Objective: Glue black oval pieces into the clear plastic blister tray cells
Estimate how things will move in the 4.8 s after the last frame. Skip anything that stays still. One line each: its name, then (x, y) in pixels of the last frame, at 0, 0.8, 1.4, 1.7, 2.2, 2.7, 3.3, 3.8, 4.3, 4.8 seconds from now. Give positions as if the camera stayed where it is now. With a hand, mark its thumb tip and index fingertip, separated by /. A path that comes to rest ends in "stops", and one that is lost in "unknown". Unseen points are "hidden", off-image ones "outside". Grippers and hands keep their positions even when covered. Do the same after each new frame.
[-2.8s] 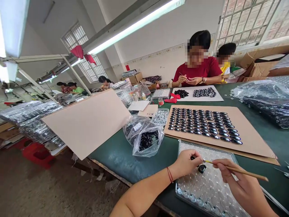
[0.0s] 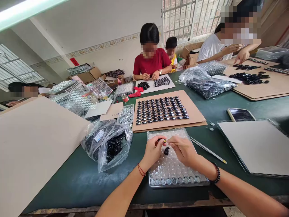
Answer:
wooden pick-up stick with yellow tip: (172, 143) (185, 123) (194, 112) (199, 109) (164, 177) (178, 145) (180, 140) (185, 135) (193, 130) (190, 137)
black oval piece: (160, 142) (178, 122) (192, 115) stops
black oval piece: hidden hidden (155, 137) (158, 133) (153, 135) (154, 141) (157, 143) (156, 143) (158, 141) (160, 140)
left hand: (164, 139)/(167, 139) (154, 134)/(154, 135) (155, 138)/(154, 134) (156, 136)/(157, 130) (153, 133)/(153, 132) (163, 138)/(165, 138) (164, 140)/(163, 146) (166, 140)/(166, 138) (134, 117)/(133, 116) (168, 138)/(166, 141)
right hand: (172, 141)/(169, 145) (181, 124)/(179, 123) (196, 115)/(193, 116) (195, 113)/(193, 115) (161, 184)/(155, 186) (170, 147)/(169, 149) (172, 141)/(171, 143) (175, 135)/(174, 139) (185, 130)/(183, 132) (180, 136)/(179, 139)

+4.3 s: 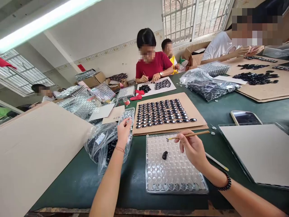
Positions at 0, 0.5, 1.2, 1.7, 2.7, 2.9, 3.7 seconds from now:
wooden pick-up stick with yellow tip: (189, 135) (187, 142) (180, 152) (180, 153) (170, 154) (177, 128) (195, 104)
black oval piece: (155, 146) (157, 144) (164, 148) (164, 148) (164, 150) (165, 148) (193, 114)
black oval piece: (165, 155) (165, 155) (165, 155) (165, 155) hidden hidden (167, 163)
left hand: (133, 121)/(132, 120) (165, 143)/(164, 146) (169, 151)/(169, 146) (169, 151)/(169, 146) (170, 152)/(171, 151) (172, 151)/(170, 147) (167, 157)/(167, 152)
right hand: (181, 135)/(180, 138) (176, 142)/(175, 144) (171, 150)/(170, 153) (171, 150)/(169, 153) (170, 150)/(171, 156) (174, 136)/(174, 142) (194, 112)/(195, 112)

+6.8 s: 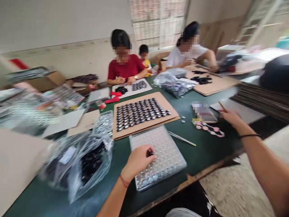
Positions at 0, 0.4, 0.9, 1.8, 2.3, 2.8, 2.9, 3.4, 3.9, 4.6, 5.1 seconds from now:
wooden pick-up stick with yellow tip: hidden (238, 118) (248, 120) (162, 112) (166, 112) (167, 112) (165, 117) (159, 120) (161, 119) stops
clear blister tray with grey card cover: hidden (242, 109) (261, 108) (127, 116) (133, 122) (137, 120) (136, 122) (135, 126) (139, 128) stops
left hand: (156, 157)/(155, 155) (157, 153)/(154, 153) (157, 143)/(150, 137) (129, 134)/(126, 128) (127, 137)/(126, 134) (125, 134)/(124, 131) (125, 134)/(124, 131) (127, 135)/(126, 132) stops

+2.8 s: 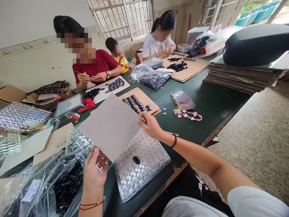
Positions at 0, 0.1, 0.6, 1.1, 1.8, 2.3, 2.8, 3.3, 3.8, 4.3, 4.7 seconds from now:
wooden pick-up stick with yellow tip: (140, 112) (139, 117) (134, 122) (136, 120) (137, 120) (136, 120) (137, 120) (137, 120) (137, 119) (137, 119) (143, 115)
clear blister tray with grey card cover: (110, 128) (108, 131) (108, 136) (114, 136) (113, 137) (114, 137) (114, 136) (115, 136) (114, 136) (115, 136) (123, 127)
left hand: (99, 149)/(97, 145) (98, 149)/(97, 146) (100, 150)/(99, 146) (102, 150)/(100, 145) (100, 150)/(98, 146) (101, 150)/(98, 146) (102, 150)/(99, 146) (102, 150)/(99, 146) (100, 151)/(97, 147) (99, 151)/(97, 145) (76, 166)/(71, 162)
right hand: (137, 120)/(144, 122) (136, 122)/(144, 124) (135, 127)/(141, 128) (135, 128)/(134, 124) (134, 127)/(136, 129) (134, 127)/(138, 130) (134, 127)/(137, 129) (134, 127)/(136, 129) (134, 126)/(136, 127) (135, 127)/(136, 128) (139, 125)/(139, 123)

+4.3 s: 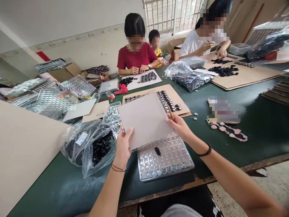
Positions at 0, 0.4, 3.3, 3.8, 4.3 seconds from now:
wooden pick-up stick with yellow tip: (170, 112) (177, 110) hidden hidden (181, 125)
clear blister tray with grey card cover: (146, 121) (154, 115) hidden hidden (150, 130)
left hand: (132, 128)/(129, 123) (115, 133)/(111, 128) outside outside outside

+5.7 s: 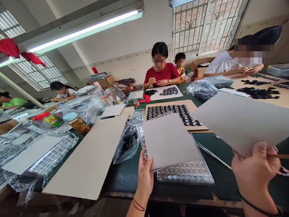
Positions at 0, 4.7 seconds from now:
wooden pick-up stick with yellow tip: (278, 156) (201, 124)
right hand: (260, 143)/(256, 142) (196, 124)/(194, 128)

